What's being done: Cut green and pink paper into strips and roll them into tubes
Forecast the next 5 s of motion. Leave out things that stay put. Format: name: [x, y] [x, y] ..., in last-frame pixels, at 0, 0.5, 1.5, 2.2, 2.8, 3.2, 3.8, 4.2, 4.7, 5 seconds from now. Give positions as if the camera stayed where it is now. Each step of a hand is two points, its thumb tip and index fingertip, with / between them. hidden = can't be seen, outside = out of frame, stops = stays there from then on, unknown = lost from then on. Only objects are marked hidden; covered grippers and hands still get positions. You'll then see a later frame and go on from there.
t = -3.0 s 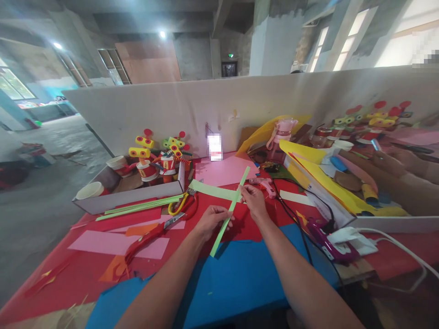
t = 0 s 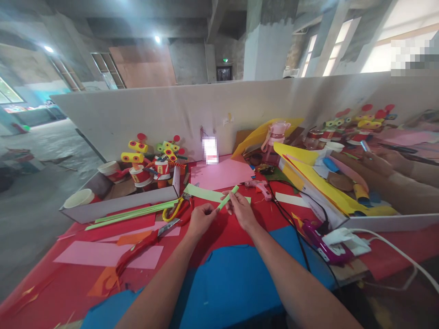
narrow green paper strip: [228, 198] [230, 199] [223, 200] [207, 219] [209, 208] [205, 206] [210, 209] [220, 224] [229, 208] [233, 193]
left hand: [220, 209]/[214, 217] [217, 204]/[217, 209] [217, 203]/[222, 212] [204, 197]/[207, 198] [210, 200]/[208, 209] [208, 198]/[203, 207] [210, 199]/[206, 210] [224, 211]/[219, 221] [226, 214]/[228, 215] [222, 208]/[221, 217]
right hand: [230, 192]/[224, 194] [234, 189]/[228, 195] [223, 199]/[220, 201] [210, 218]/[214, 230] [215, 211]/[212, 222] [216, 214]/[210, 224] [214, 215]/[211, 226] [221, 201]/[219, 208] [221, 203]/[222, 208] [230, 193]/[228, 199]

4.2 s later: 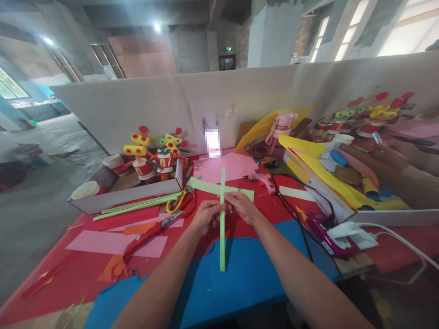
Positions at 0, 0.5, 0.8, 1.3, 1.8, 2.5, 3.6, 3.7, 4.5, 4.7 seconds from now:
narrow green paper strip: [222, 216] [232, 201] [236, 185] [235, 188] [235, 189] [234, 189] [230, 190] [230, 189] [216, 198] [216, 198]
left hand: [227, 204]/[222, 213] [229, 207]/[230, 208] [225, 201]/[224, 210] [225, 202]/[222, 213] [225, 203]/[224, 213] [225, 204]/[225, 210] [219, 200]/[218, 203] [214, 195]/[213, 192] [217, 195]/[215, 201] [212, 193]/[210, 198]
right hand: [223, 194]/[221, 200] [224, 196]/[224, 200] [232, 185]/[231, 191] [243, 178]/[234, 182] [239, 181]/[234, 185] [236, 182]/[230, 187] [241, 180]/[237, 187] [241, 181]/[241, 187] [219, 200]/[220, 201] [220, 199]/[222, 201]

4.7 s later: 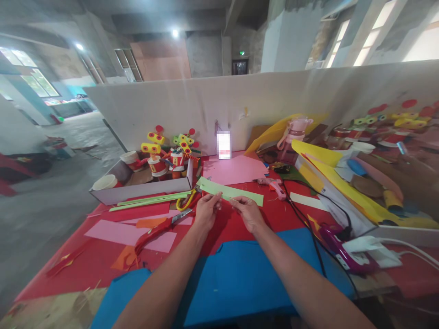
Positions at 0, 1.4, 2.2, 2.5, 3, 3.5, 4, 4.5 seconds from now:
narrow green paper strip: [226, 198] [225, 196] [232, 195] [230, 195] [233, 194] [241, 187] [244, 186] [241, 189]
red and yellow scissors: [189, 199] [189, 199] [193, 193] [196, 192] [183, 194] [190, 188] [213, 209] [220, 221]
left hand: [223, 193]/[220, 198] [231, 198]/[229, 202] [194, 198]/[194, 202] [191, 205]/[193, 197] [173, 202]/[175, 195] [191, 190]/[184, 181] [219, 218]/[225, 201] [227, 236]/[236, 220]
right hand: [230, 200]/[232, 202] [232, 202]/[224, 190] [236, 195]/[231, 199] [234, 196]/[230, 201] [234, 196]/[232, 201] [245, 188]/[241, 190] [245, 187]/[243, 190] [242, 190]/[241, 194]

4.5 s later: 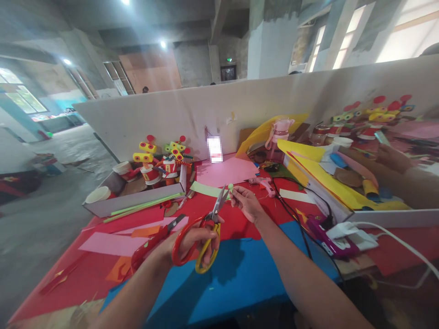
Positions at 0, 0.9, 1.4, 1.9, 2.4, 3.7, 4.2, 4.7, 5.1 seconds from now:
narrow green paper strip: [230, 190] [228, 198] [228, 198] [227, 197] [232, 192] [219, 195] [185, 207] stops
red and yellow scissors: [211, 221] [210, 218] [212, 218] [211, 219] [198, 216] [200, 224] [200, 224] [206, 221] [203, 213]
left hand: [217, 234]/[226, 219] [217, 228]/[224, 217] [217, 226]/[225, 216] [218, 225]/[226, 215] [202, 223]/[203, 218] [213, 202]/[211, 212] [196, 207]/[197, 205] [194, 238]/[209, 224] [197, 225]/[207, 215]
right hand: [232, 191]/[231, 195] [228, 195]/[229, 201] [228, 196]/[228, 200] [228, 196]/[228, 201] [232, 192]/[232, 193] [235, 189]/[237, 193] [240, 188]/[240, 194] [237, 200]/[236, 196] [241, 200]/[236, 194]

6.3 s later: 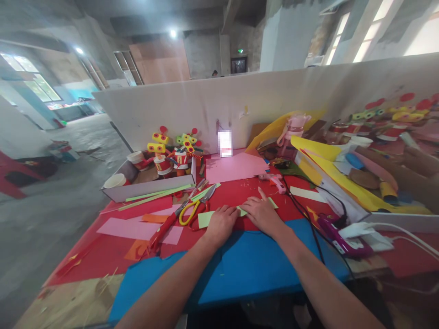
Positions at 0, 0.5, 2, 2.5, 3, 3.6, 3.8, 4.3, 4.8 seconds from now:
wide green paper strip: [239, 211] [241, 211] [238, 213] [237, 214] [241, 211] [237, 210] [237, 211] [240, 210] [236, 199]
red and yellow scissors: [195, 207] [195, 207] [188, 196] stops
left hand: [236, 218]/[241, 214] [238, 220]/[240, 218] [180, 204]/[188, 198] [228, 218]/[230, 210] [222, 216]/[224, 219] [213, 213]/[212, 218] [212, 213]/[211, 219] [211, 214]/[210, 217] [199, 221]/[199, 217]
right hand: [246, 210]/[239, 210] [245, 212]/[242, 215] [240, 215]/[238, 217] [238, 217]/[235, 215] [249, 212]/[246, 214] [259, 204]/[260, 209] [261, 203]/[261, 207] [261, 201]/[261, 199] [234, 202]/[234, 205]

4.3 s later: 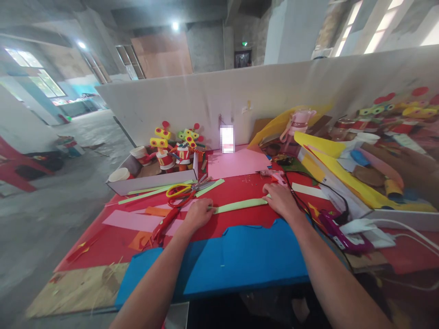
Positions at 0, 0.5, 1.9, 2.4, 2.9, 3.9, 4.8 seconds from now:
wide green paper strip: [240, 205] [236, 194] [244, 164] [179, 183] stops
pink paper strip: [139, 221] [139, 221] [199, 221] [209, 220] [228, 204] [233, 202] [234, 203]
left hand: [212, 208]/[210, 212] [200, 215]/[200, 211] [229, 208]/[231, 210] [230, 212]/[234, 209] [226, 204]/[225, 208] [230, 206]/[231, 207] [226, 206]/[228, 203]
right hand: [262, 196]/[262, 194] [234, 197]/[234, 200] [230, 181]/[223, 179] [206, 195]/[199, 185] [242, 202]/[237, 203] [237, 207]/[235, 199] [238, 208]/[236, 206]

